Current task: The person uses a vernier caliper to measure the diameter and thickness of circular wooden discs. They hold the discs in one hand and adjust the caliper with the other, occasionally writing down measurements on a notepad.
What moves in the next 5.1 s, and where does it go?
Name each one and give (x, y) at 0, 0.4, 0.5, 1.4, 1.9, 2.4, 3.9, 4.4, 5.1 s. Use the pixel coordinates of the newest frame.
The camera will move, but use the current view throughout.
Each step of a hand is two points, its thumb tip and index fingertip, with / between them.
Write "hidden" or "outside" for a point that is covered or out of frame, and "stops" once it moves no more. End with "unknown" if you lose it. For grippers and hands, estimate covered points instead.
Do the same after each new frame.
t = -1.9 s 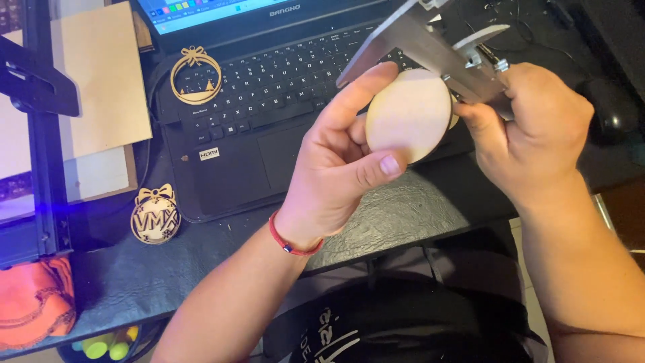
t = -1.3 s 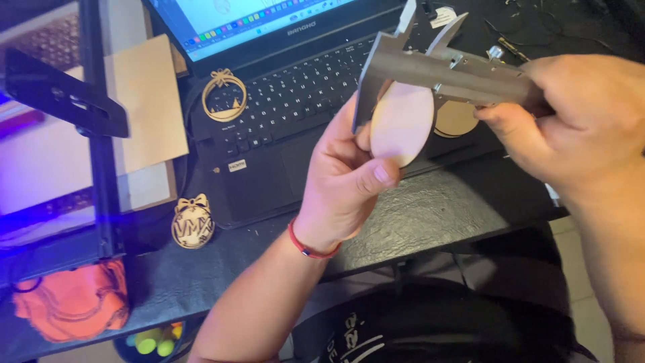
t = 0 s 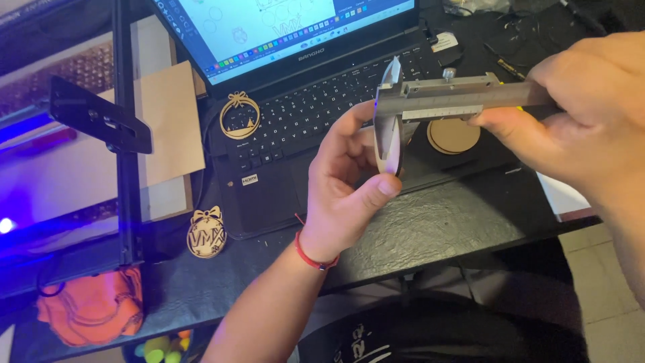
metal vernier caliper: (451, 101) (451, 91) (451, 91) (441, 85) (441, 85) (440, 90) (440, 95) stops
round wooden disc: (391, 146) (379, 140) (380, 139) (380, 132) (383, 131) (383, 135) (386, 136) (388, 137) (391, 138)
left hand: (396, 181)/(375, 106) (386, 179)/(365, 109) (386, 176)/(368, 108) (382, 165)/(373, 107) (386, 166)/(373, 106) (390, 168)/(375, 102) (394, 170)/(382, 103) (397, 169)/(385, 104) (401, 169)/(387, 106)
right hand: (466, 124)/(536, 96) (465, 116)/(547, 84) (464, 113)/(550, 90) (462, 107)/(554, 100) (464, 108)/(553, 99) (465, 113)/(559, 103) (462, 116)/(563, 108) (463, 115)/(545, 107) (468, 114)/(546, 109)

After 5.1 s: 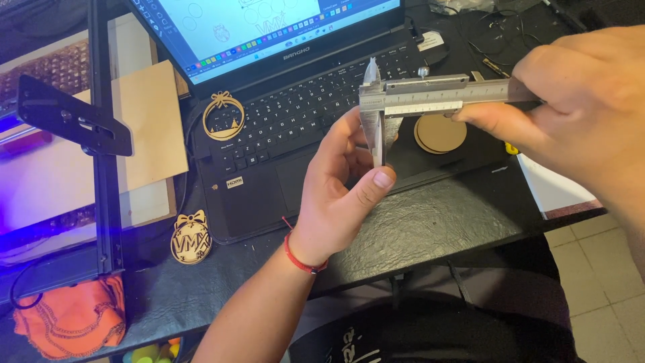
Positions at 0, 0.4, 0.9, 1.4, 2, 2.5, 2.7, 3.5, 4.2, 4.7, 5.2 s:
metal vernier caliper: (430, 97) (431, 99) (434, 98) (434, 101) (435, 105) (428, 115) (427, 118) (430, 113) (446, 84) (466, 58) (497, 36)
round wooden disc: (379, 138) (381, 142) (383, 135) (383, 140) (384, 141) (379, 142) (379, 144) (381, 142) (383, 138) (388, 141) (353, 153)
left hand: (389, 171)/(375, 105) (393, 177)/(375, 107) (392, 166)/(380, 111) (393, 173)/(379, 112) (395, 169)/(382, 120) (388, 164)/(370, 116) (387, 163)/(369, 118) (389, 165)/(368, 117) (396, 166)/(378, 121) (402, 171)/(385, 123) (360, 198)/(352, 118)
right hand: (456, 113)/(534, 107) (455, 117)/(540, 109) (457, 117)/(541, 106) (458, 118)/(534, 108) (459, 121)/(532, 105) (449, 126)/(532, 112) (449, 131)/(527, 111) (452, 126)/(525, 106) (465, 99)/(534, 107) (490, 78)/(539, 84) (519, 50)/(540, 61)

